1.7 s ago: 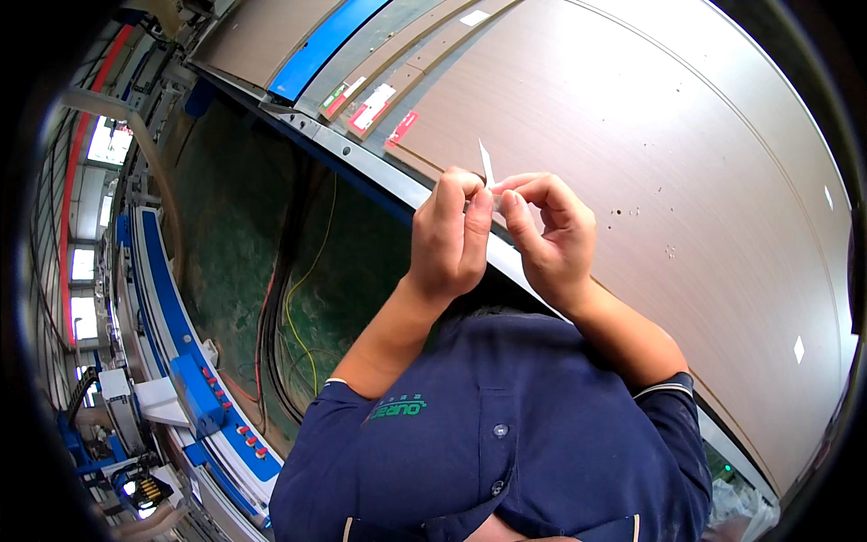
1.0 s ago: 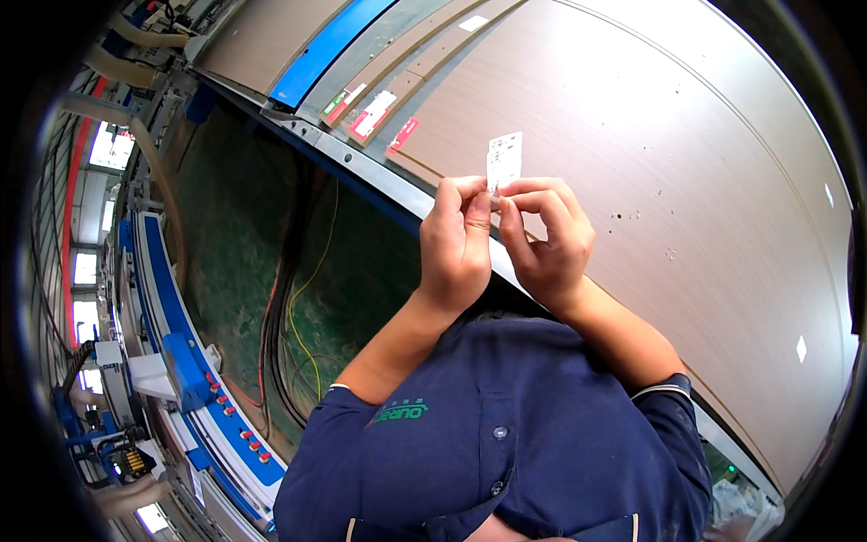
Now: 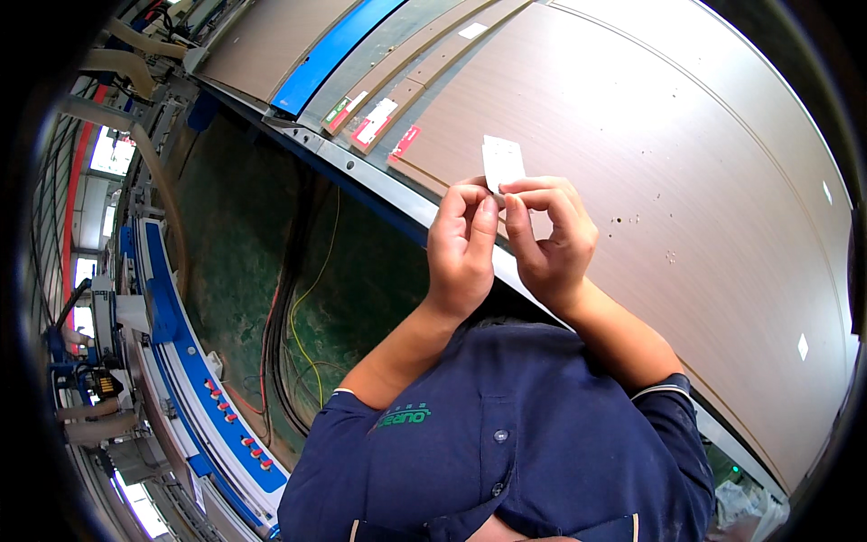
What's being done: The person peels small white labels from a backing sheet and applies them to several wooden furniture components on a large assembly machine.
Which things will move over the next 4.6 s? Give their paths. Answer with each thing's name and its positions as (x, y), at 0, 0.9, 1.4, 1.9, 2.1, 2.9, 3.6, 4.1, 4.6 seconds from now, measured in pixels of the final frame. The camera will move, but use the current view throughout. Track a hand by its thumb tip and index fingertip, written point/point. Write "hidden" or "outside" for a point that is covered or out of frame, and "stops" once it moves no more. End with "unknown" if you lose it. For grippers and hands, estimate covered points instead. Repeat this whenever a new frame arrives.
bunch of white printed labels on backing paper: (503, 161) (507, 166) (505, 166) (505, 168) (507, 166) (479, 172) (473, 170) (457, 168) (486, 181)
small white printed label: hidden hidden hidden hidden hidden (510, 183) (527, 172) (572, 148) (537, 167)
left hand: (487, 202)/(494, 197) (474, 192)/(487, 192) (473, 190)/(481, 190) (470, 192)/(477, 194) (474, 193)/(480, 192) (460, 189)/(470, 186) (446, 196)/(455, 189) (435, 194)/(435, 195) (475, 197)/(448, 188)
right hand: (508, 202)/(517, 204) (501, 206)/(512, 208) (497, 212)/(506, 210) (493, 218)/(502, 215) (495, 212)/(503, 212) (537, 171)/(525, 176) (568, 158)/(553, 162) (609, 151)/(594, 150) (567, 170)/(568, 165)

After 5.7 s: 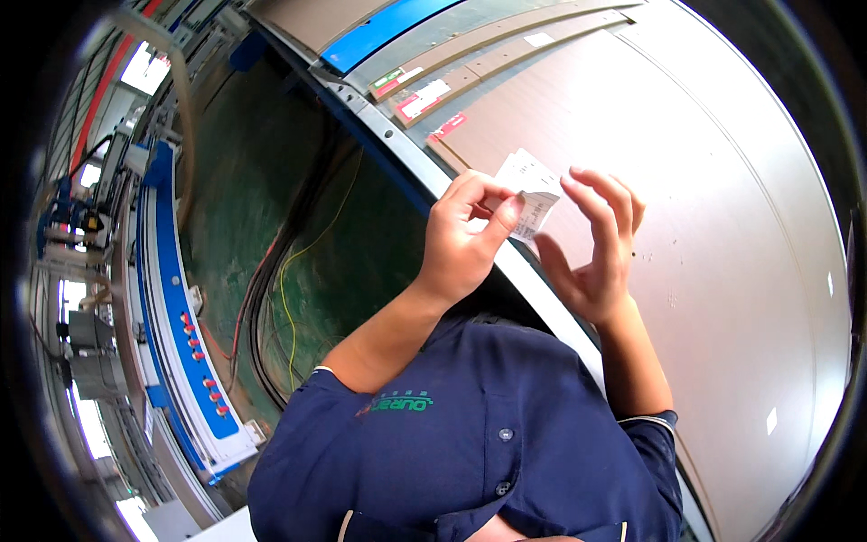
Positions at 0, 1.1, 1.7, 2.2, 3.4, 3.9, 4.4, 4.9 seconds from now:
bunch of white printed labels on backing paper: (526, 194) (402, 107) (410, 95) (414, 97) (417, 97) (418, 97) (413, 92) (418, 87)
left hand: (516, 201)/(512, 199) (400, 114)/(401, 115) (407, 105)/(408, 102) (410, 107)/(412, 104) (411, 109)/(413, 105) (412, 108)/(413, 103) (406, 103)/(402, 91) (409, 100)/(399, 83)
right hand: (546, 232)/(562, 187) (468, 47)/(475, 47) (459, 54)/(469, 51) (445, 63)/(459, 31) (458, 57)/(469, 27) (477, 47)/(488, 26) (429, 75)/(432, 71) (438, 67)/(436, 65)

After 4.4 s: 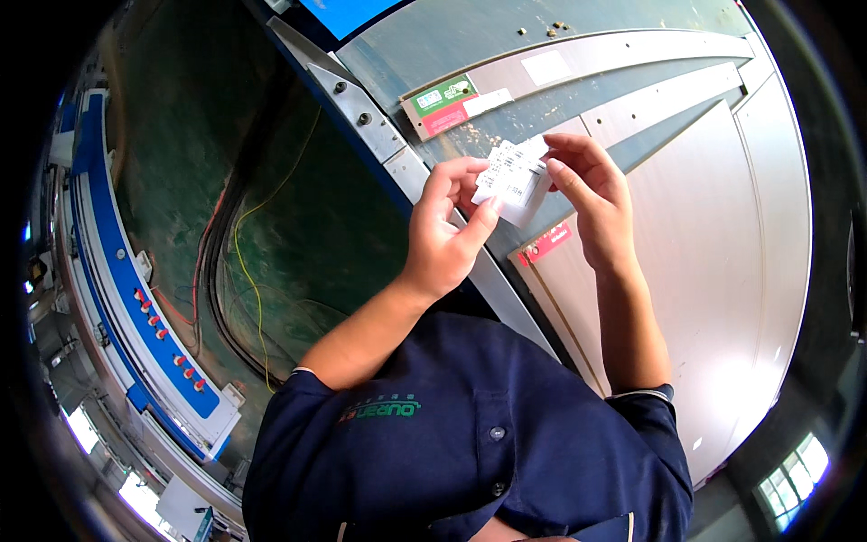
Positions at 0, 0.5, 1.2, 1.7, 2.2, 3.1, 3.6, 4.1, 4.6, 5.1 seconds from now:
bunch of white printed labels on backing paper: (513, 182) (544, 215) (559, 237) (559, 235) (555, 233) (557, 257) (563, 262) (560, 266) (562, 213) (545, 195)
left hand: (498, 202)/(489, 167) (523, 236)/(502, 176) (525, 226)/(521, 213) (534, 245)/(525, 206) (524, 252)/(519, 223) (506, 171)/(503, 148) (533, 135)/(523, 127) (513, 138)/(502, 130) (509, 141)/(494, 138) (506, 141)/(494, 138)
right hand: (551, 164)/(547, 138) (590, 194)/(583, 173) (607, 217)/(597, 192) (606, 213)/(596, 193) (582, 239)/(589, 201) (577, 262)/(582, 259) (579, 257)/(588, 257) (576, 261)/(584, 262) (591, 212)/(596, 208) (570, 194)/(573, 192)

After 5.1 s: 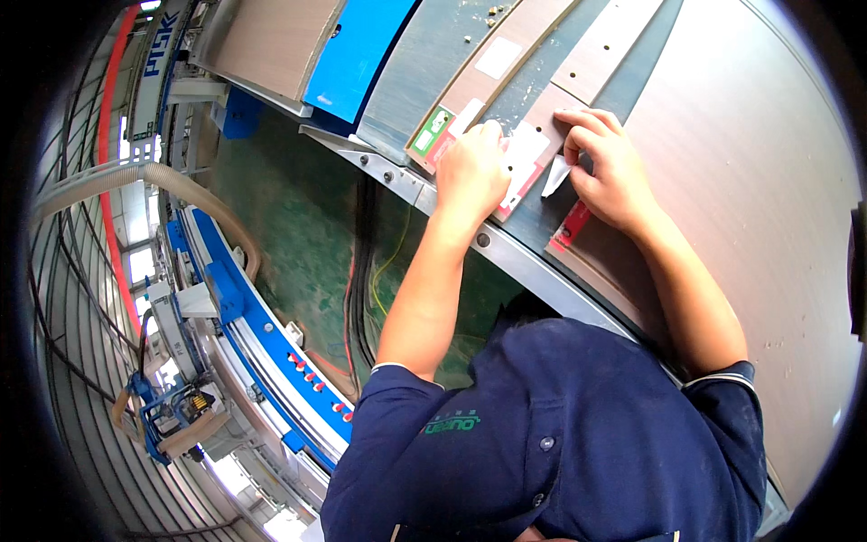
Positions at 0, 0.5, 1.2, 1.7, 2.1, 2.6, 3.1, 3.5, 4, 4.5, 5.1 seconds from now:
bunch of white printed labels on backing paper: (555, 175) (558, 174) (556, 177) (555, 175) (555, 178) (556, 177) (556, 175) (560, 158) (560, 153) (553, 154) (556, 163)
left hand: (504, 141)/(495, 144) (520, 131)/(510, 118) (518, 130)/(514, 123) (516, 135)/(509, 129) (510, 136)/(516, 121) (514, 136)/(518, 127) (507, 137)/(512, 123) (502, 151)/(515, 134) (507, 156)/(511, 136) (542, 160)/(530, 149) (538, 157)/(524, 150)
right hand: (582, 162)/(581, 159) (582, 160)/(581, 157) (577, 159)/(574, 152) (575, 158)/(571, 151) (576, 156)/(573, 152) (577, 156)/(574, 152) (577, 156)/(576, 154) (581, 150)/(578, 144) (578, 143)/(567, 123) (581, 142)/(562, 126) (574, 141)/(560, 137)

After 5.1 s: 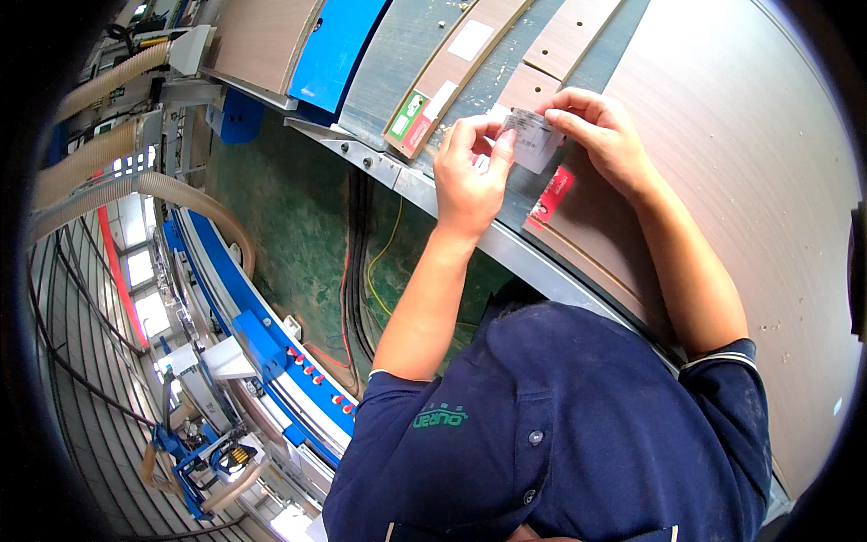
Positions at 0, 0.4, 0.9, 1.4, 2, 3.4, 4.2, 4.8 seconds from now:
bunch of white printed labels on backing paper: (532, 140) (540, 147) (546, 157) (570, 181) (560, 181) (544, 168) (543, 170) (532, 154)
left hand: (514, 135)/(499, 128) (517, 139)/(505, 131) (525, 145)/(514, 143) (550, 169)/(547, 166) (540, 158)/(533, 151) (529, 186)/(525, 187) (542, 211)/(544, 216) (522, 184)/(492, 178)
right hand: (550, 116)/(536, 114) (547, 119)/(549, 134) (544, 123)/(552, 136) (544, 132)/(554, 150) (540, 141)/(551, 152) (533, 126)/(544, 143) (538, 119)/(542, 133) (544, 124)/(544, 125)

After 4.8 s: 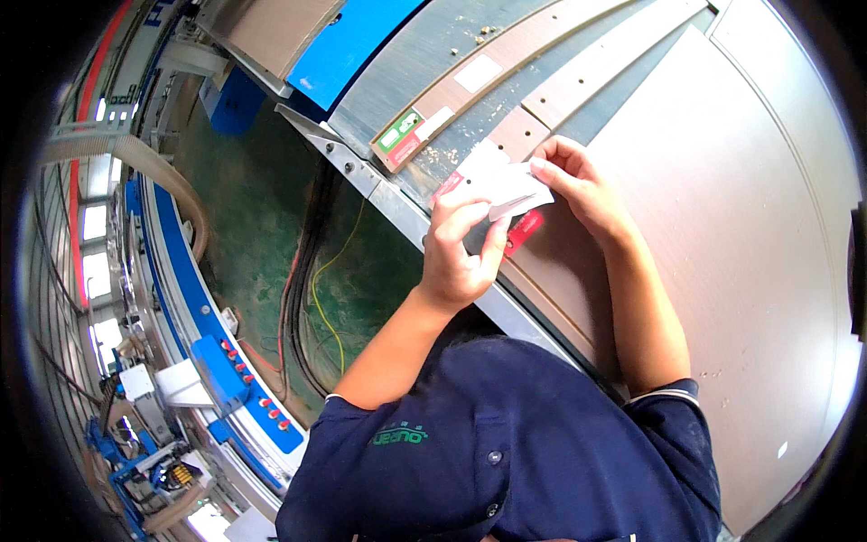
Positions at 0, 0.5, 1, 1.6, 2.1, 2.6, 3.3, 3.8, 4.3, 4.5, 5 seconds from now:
bunch of white printed labels on backing paper: (516, 191) (513, 186) (511, 189) (512, 194) (535, 171) (534, 160) (533, 162) stops
green, red and white sticker: (406, 134) (406, 134) (406, 134) (406, 134) (406, 134) (406, 134) (416, 122) (416, 122) (415, 121) (409, 117) (380, 131)
left hand: (501, 217)/(480, 206) (506, 201)/(491, 158) (496, 192)/(491, 174) (495, 182)/(484, 188) (469, 166)/(461, 164) (437, 133)/(422, 120) (430, 131)/(424, 131) (429, 127)/(419, 126) (428, 125)/(420, 122) (414, 120)/(408, 122) (365, 122)/(372, 121)
right hand: (532, 165)/(531, 166) (532, 183)/(538, 167) (526, 188)/(523, 163) (522, 182)/(526, 183) (550, 152)/(551, 158) (542, 160)/(546, 142) (542, 162)/(546, 147) stops

